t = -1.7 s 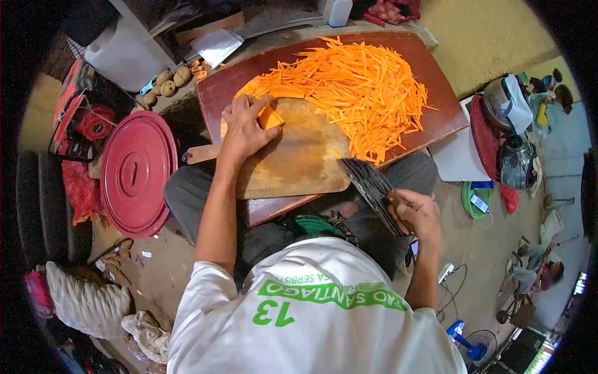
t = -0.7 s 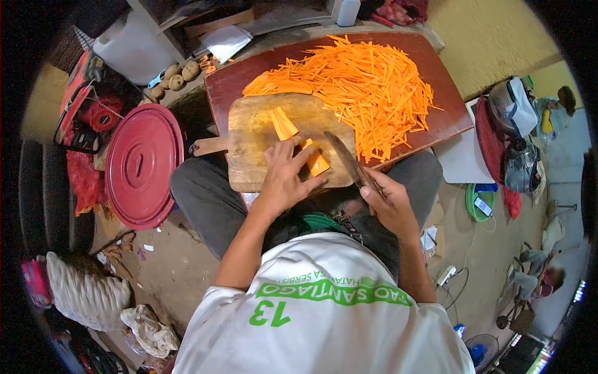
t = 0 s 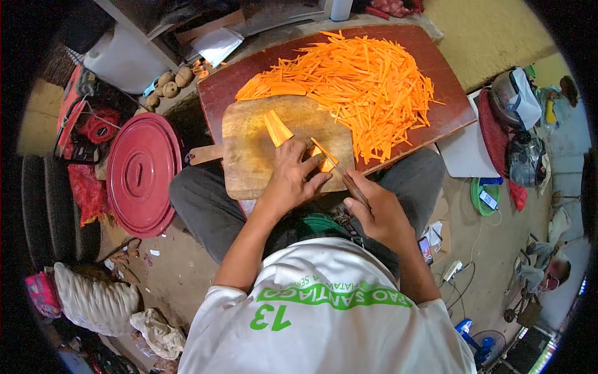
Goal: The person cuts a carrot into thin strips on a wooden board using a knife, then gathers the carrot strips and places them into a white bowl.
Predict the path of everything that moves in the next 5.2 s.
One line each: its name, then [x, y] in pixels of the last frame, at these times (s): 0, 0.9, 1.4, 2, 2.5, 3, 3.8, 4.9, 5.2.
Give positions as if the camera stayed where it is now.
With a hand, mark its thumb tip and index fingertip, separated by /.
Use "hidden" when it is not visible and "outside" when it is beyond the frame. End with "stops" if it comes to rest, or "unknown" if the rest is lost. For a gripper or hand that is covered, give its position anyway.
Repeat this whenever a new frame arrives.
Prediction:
dark-bladed kitchen knife: [342, 175] [330, 155] [335, 165] [329, 156] [325, 154] [325, 154] [332, 165] [329, 164] [318, 152]
left hand: [325, 178]/[320, 160] [325, 172]/[323, 158] [324, 172]/[321, 157] [323, 173]/[321, 157] [323, 172]/[321, 155] [321, 174]/[319, 155] [322, 174]/[322, 157] [313, 174]/[318, 159] [309, 178]/[318, 160]
right hand: [350, 201]/[350, 172] [345, 183]/[341, 160] [349, 196]/[348, 170] [343, 181]/[340, 164] [339, 179]/[335, 158] [341, 179]/[339, 160] [349, 200]/[349, 173] [341, 191]/[341, 172] [331, 179]/[330, 157]

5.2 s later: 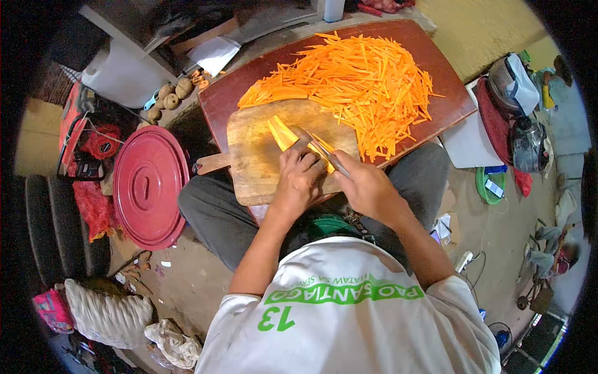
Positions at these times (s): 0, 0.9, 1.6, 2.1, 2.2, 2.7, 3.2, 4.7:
dark-bladed kitchen knife: [324, 154] [332, 162] [329, 167] [330, 166] [328, 165] [337, 159] [341, 164] [336, 182]
tapered stack of carrot slices: [282, 133] [282, 133] [282, 133] [282, 133] [282, 133] [282, 133] [276, 132] [309, 170]
left hand: [317, 180]/[325, 161] [317, 181]/[321, 164] [314, 184]/[322, 161] [314, 181]/[322, 160] [314, 181]/[322, 161] [317, 176]/[322, 163] [290, 155]/[282, 142] [322, 183]/[315, 168]
right hand: [339, 179]/[336, 158] [346, 191]/[344, 170] [346, 194]/[348, 182] [346, 191]/[345, 179] [346, 190]/[344, 177] [349, 182]/[345, 165] [366, 187]/[361, 169] [348, 209]/[348, 182]

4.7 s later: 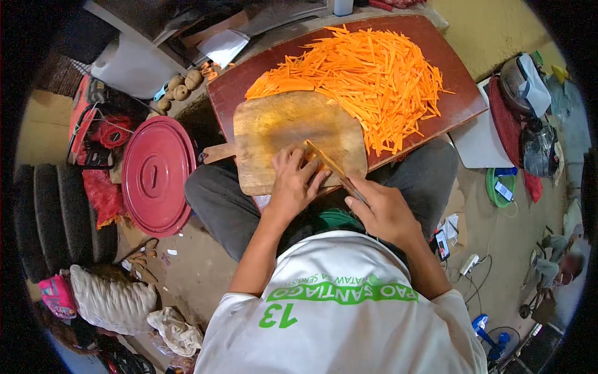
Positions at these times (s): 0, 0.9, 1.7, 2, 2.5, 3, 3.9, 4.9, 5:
dark-bladed kitchen knife: [338, 174] [331, 164] [308, 149] [328, 166] [327, 166] [323, 164] [323, 167] [322, 165] [328, 173]
tapered stack of carrot slices: [313, 162] [312, 156] [307, 151] [313, 158] stops
left hand: [325, 175]/[319, 160] [320, 175]/[320, 159] [314, 180]/[319, 161] [314, 181]/[319, 163] [317, 186]/[318, 166] [318, 186]/[319, 167] [323, 188]/[318, 168] [319, 189]/[319, 167] [317, 189]/[317, 167]
right hand: [350, 202]/[350, 175] [342, 194]/[344, 173] [324, 176]/[322, 153] [336, 188]/[335, 166] [338, 193]/[338, 174] [334, 190]/[332, 171] [333, 191]/[333, 175] [334, 189]/[336, 172] [341, 202]/[341, 180]

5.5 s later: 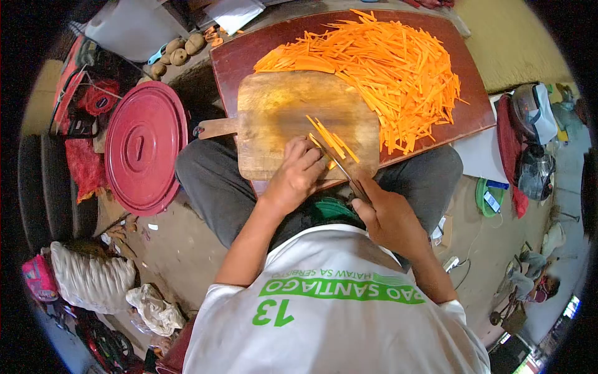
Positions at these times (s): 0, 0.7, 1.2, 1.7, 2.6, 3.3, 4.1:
dark-bladed kitchen knife: [343, 170] [326, 155] [331, 159] [330, 158] [327, 160] [346, 153] [393, 93]
tapered stack of carrot slices: [324, 150] [324, 148] [325, 149] [327, 149] [329, 147] [328, 152] [392, 127]
left hand: [324, 183]/[328, 160] [324, 182]/[326, 159] [324, 180]/[326, 161] [323, 181]/[327, 159] [319, 175]/[319, 166] [311, 161]/[316, 151] [309, 151]/[308, 146]
right hand: [352, 202]/[354, 177] [335, 181]/[339, 165] [339, 184]/[342, 168] [339, 185]/[342, 172] [336, 185]/[338, 171] [360, 180]/[353, 162] [404, 117]/[401, 100]

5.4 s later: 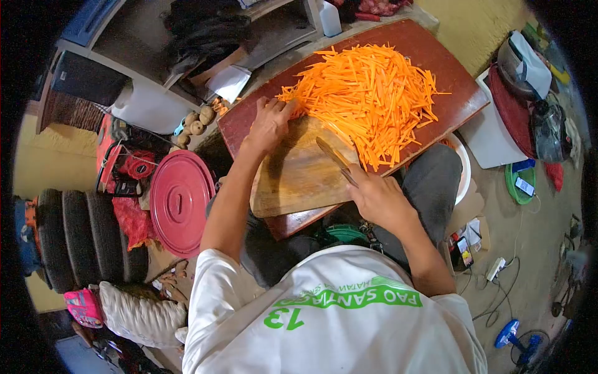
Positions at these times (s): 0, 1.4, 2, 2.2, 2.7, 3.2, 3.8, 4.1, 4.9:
dark-bladed kitchen knife: [339, 164] [344, 176] [342, 183] [335, 184] [323, 193] [298, 171] [297, 172] [310, 189] [311, 187]
stack of carrot slices: [288, 106] [307, 190] [304, 180] [303, 180] [307, 184] [301, 181] stops
left hand: [283, 116]/[292, 101] [341, 154]/[338, 132] [302, 195]/[300, 170] [308, 198]/[300, 174] [316, 198]/[307, 182] [306, 195]/[308, 180] stops
right hand: [351, 188]/[355, 175] [352, 195]/[339, 176] [355, 207]/[355, 186] [347, 206]/[346, 184] [336, 216]/[334, 193] [311, 193]/[309, 175] [312, 194]/[309, 177] [317, 204]/[316, 188] [322, 205]/[321, 191]

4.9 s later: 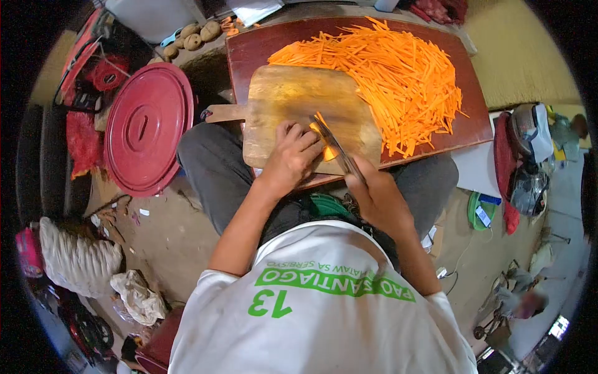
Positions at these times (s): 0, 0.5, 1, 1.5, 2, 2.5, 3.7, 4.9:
dark-bladed kitchen knife: [339, 151] [336, 151] [334, 151] [334, 151] [331, 149] [335, 126] [362, 99] [354, 127]
left hand: [315, 160]/[325, 144] [316, 157]/[322, 144] [315, 158]/[320, 146] [314, 158]/[318, 149] [312, 162]/[318, 149] [311, 153]/[314, 143] [305, 136]/[302, 131] [302, 58]/[300, 48]
right hand: [347, 176]/[347, 160] [342, 174]/[343, 157] [343, 173]/[342, 160] [342, 172]/[340, 158] [341, 169]/[338, 155] [341, 148]/[337, 134] [373, 120]/[371, 103] [360, 152]/[360, 132]

